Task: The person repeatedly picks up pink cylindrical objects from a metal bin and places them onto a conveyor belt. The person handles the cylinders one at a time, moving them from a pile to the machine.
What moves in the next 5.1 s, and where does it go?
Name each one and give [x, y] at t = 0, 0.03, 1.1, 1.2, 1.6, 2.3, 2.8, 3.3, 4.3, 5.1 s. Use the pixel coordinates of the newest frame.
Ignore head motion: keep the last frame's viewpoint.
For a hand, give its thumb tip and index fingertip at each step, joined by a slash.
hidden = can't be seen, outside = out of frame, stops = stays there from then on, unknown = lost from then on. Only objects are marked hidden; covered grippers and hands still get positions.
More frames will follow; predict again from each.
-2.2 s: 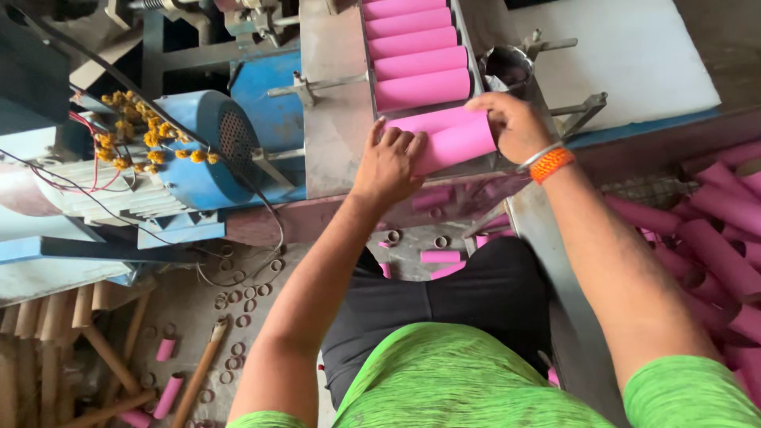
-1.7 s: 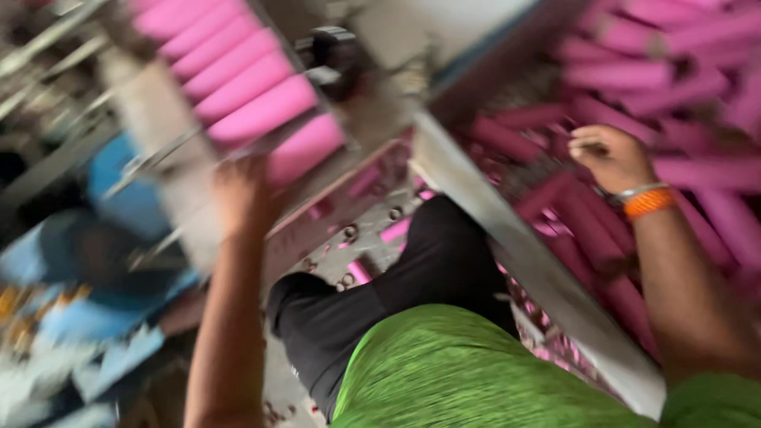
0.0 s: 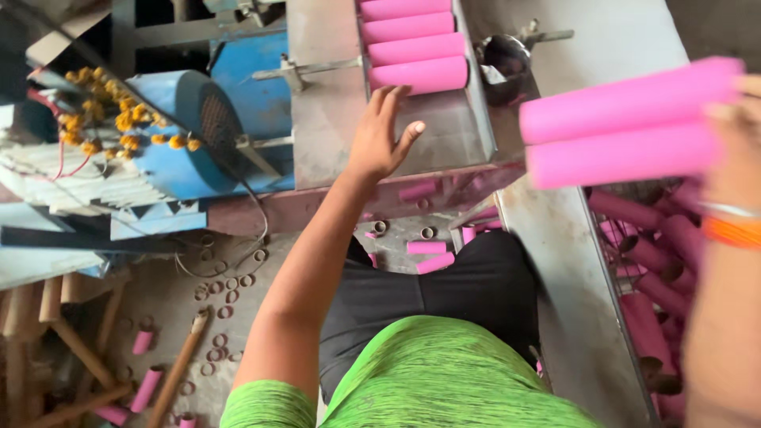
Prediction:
pair of pink tubes: [628, 125] [591, 120] [398, 94] [400, 87] [399, 95] outside stops
pair of pink tubes: hidden hidden [723, 295] [723, 295] [702, 297] [688, 325] [597, 120] [421, 117] [435, 93] [428, 56]
left hand: [429, 129]/[408, 87] [429, 129]/[409, 85] [392, 130]/[382, 96] [390, 131]/[382, 97] [393, 135]/[383, 106] [397, 136]/[387, 109] [435, 145]/[418, 96] [410, 160]/[407, 122] [424, 142]/[413, 115] [433, 134]/[408, 106]
right hand: [682, 93]/[696, 81] [682, 93]/[696, 81] [647, 319]/[656, 310] [689, 306]/[725, 302] [706, 280]/[747, 272] [735, 350]/[755, 349] [678, 115]/[689, 102] [534, 109]/[544, 95] [667, 240]/[708, 234] [588, 250]/[601, 226]

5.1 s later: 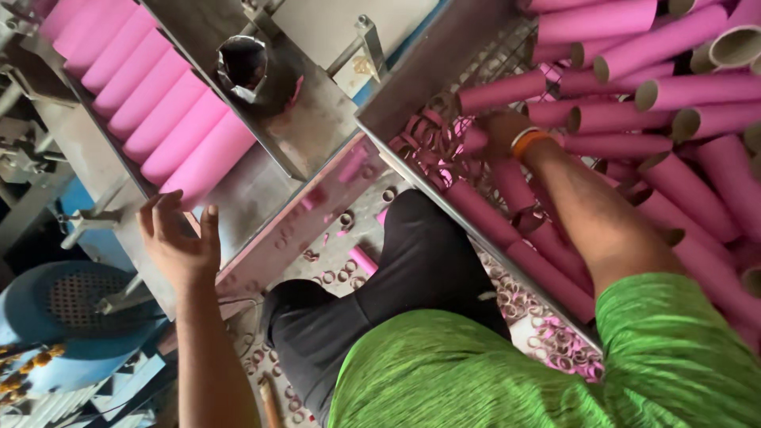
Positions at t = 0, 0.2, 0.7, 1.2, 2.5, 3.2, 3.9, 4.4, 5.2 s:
pair of pink tubes: [505, 131] [508, 126] [511, 123] hidden [224, 140] [166, 89] stops
pair of pink tubes: hidden hidden hidden hidden hidden [571, 179] [520, 154] [394, 77] [237, 134]
left hand: [217, 203]/[178, 196] [213, 204]/[175, 199] [207, 198]/[168, 189] [208, 200]/[152, 175] [257, 192]/[216, 159] [222, 194]/[191, 179] [228, 197]/[200, 181] [206, 223]/[154, 185] [242, 188]/[205, 164]
right hand: [478, 153]/[478, 121] [485, 127]/[504, 94] [492, 152]/[493, 120] unknown

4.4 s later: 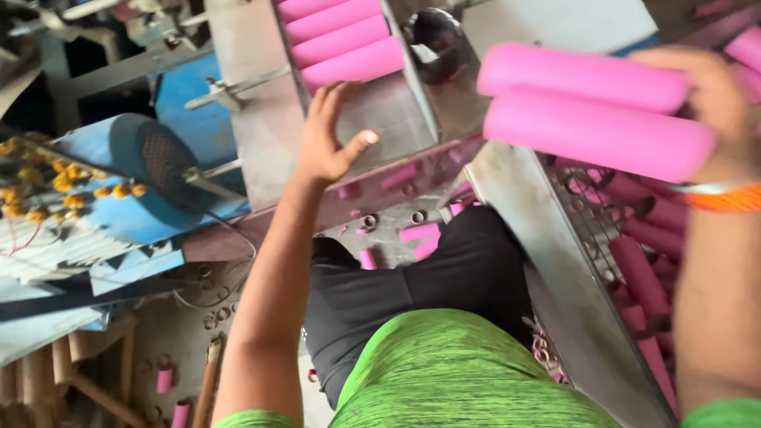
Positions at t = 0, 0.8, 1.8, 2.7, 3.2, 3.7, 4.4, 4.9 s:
pair of pink tubes: [591, 107] [386, 87] [365, 25] stops
pair of pink tubes: hidden hidden [602, 192] [656, 105] [395, 85] [391, 91] [379, 76] [365, 31]
pair of pink tubes: hidden hidden hidden hidden hidden hidden [635, 234] [708, 198]
left hand: [381, 139]/[355, 84] [373, 133]/[356, 96] [362, 135]/[350, 108] [376, 121]/[350, 88] [385, 147]/[362, 97] [357, 122]/[353, 98] [352, 131]/[340, 104] [354, 132]/[344, 107]
right hand: [622, 120]/[629, 83] [637, 215]/[646, 186] [636, 179]/[650, 173] [738, 90]/[732, 86] [432, 48]/[431, 28] [608, 135]/[617, 126] [661, 240]/[698, 238] [728, 213]/[746, 202]

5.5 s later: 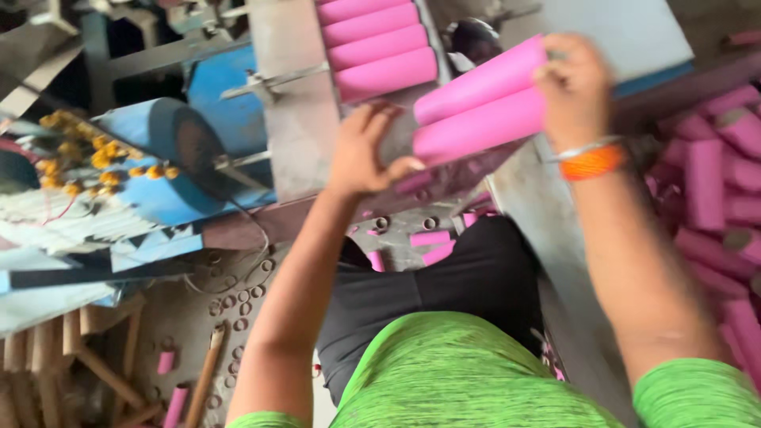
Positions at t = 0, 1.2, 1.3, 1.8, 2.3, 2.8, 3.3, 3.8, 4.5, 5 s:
pair of pink tubes: [482, 105] [388, 91] [388, 89] [385, 45] stops
pair of pink tubes: hidden [681, 280] [676, 265] [667, 243] [671, 121] [415, 119] [402, 100] [403, 77] [392, 47] [392, 47]
pair of pink tubes: hidden hidden hidden hidden hidden hidden [664, 192] [679, 200] [679, 204] [497, 97]
left hand: [419, 163]/[396, 110] [370, 132]/[361, 111] [371, 132]/[360, 111] [379, 124]/[364, 100] [408, 147]/[384, 104] [401, 164]/[392, 124] [394, 150]/[373, 100] [384, 130]/[374, 97] [392, 128]/[371, 95] [421, 167]/[397, 105]
right hand: [540, 75]/[548, 51] [671, 273]/[680, 259] [656, 256]/[669, 238] [676, 264]/[688, 254] [735, 145]/[740, 131] [485, 95]/[476, 82] [673, 218]/[678, 210] [657, 214]/[709, 203] [723, 205]/[736, 187] [575, 80]/[571, 65]

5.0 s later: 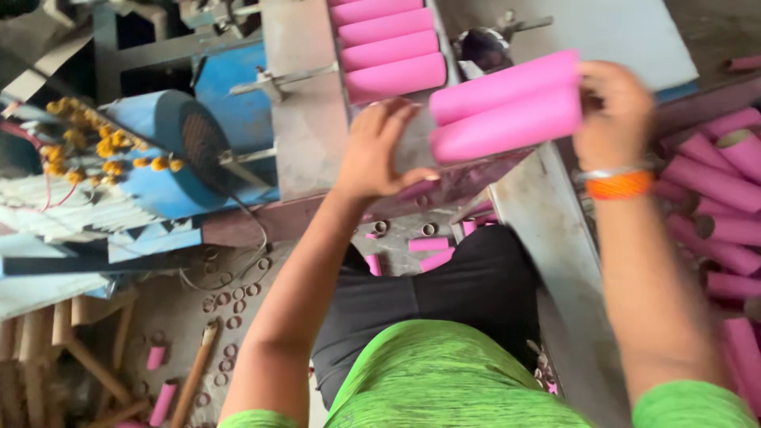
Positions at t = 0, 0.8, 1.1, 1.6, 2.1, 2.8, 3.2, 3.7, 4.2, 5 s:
pair of pink tubes: [505, 107] [413, 110] [394, 100] [394, 45] stops
pair of pink tubes: hidden hidden [635, 348] [628, 340] [682, 236] [424, 120] [421, 117] [411, 105] [408, 91] [394, 51]
left hand: [427, 169]/[409, 107] [405, 155]/[396, 107] [375, 134]/[373, 100] [389, 130]/[382, 92] [407, 131]/[387, 91] [412, 165]/[408, 122] [411, 165]/[405, 121] [387, 123]/[376, 91] [380, 127]/[378, 96] [391, 122]/[378, 94]
right hand: [583, 95]/[580, 80] [678, 274]/[682, 265] [624, 310]/[627, 289] [580, 314]/[581, 312] [724, 239]/[716, 229] [461, 93]/[468, 82] [653, 190]/[661, 185] [622, 321]/[620, 304] [614, 330]/[610, 327] [591, 209]/[610, 179]

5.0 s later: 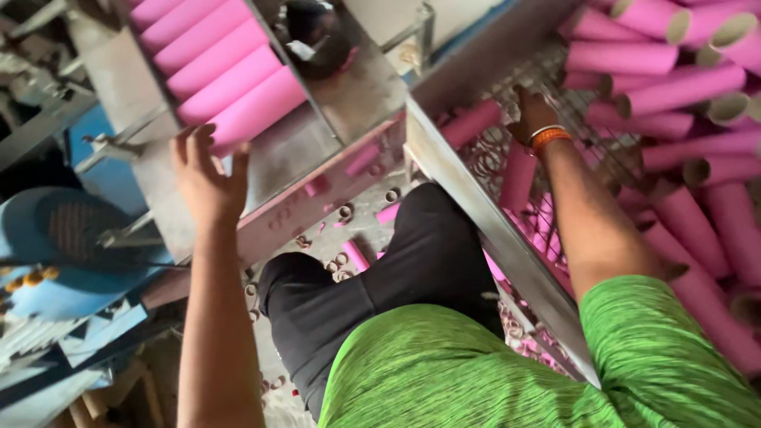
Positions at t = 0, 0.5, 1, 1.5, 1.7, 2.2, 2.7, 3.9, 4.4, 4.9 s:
pair of pink tubes: [493, 149] [540, 99] [363, 85] [282, 123] [271, 120] [241, 101] [242, 103] [220, 68] stops
pair of pink tubes: hidden hidden hidden hidden hidden [506, 202] [511, 226] [285, 118] [262, 127] [256, 113]
left hand: [244, 149]/[213, 130] [240, 147]/[202, 131] [244, 175]/[197, 135] [268, 168]/[248, 150] [272, 174]/[235, 140] [242, 161]/[216, 141] [244, 157]/[216, 141] [279, 182]/[242, 144] [264, 175]/[227, 150] [227, 156]/[204, 132]
right hand: [509, 128]/[515, 90] [565, 63]/[571, 44] [373, 45]/[369, 18] [369, 74]/[370, 58] [526, 104]/[531, 92] [522, 194]/[548, 176] [555, 149]/[544, 140] [296, 92]/[294, 75] [560, 156]/[560, 144] [536, 230]/[536, 209]

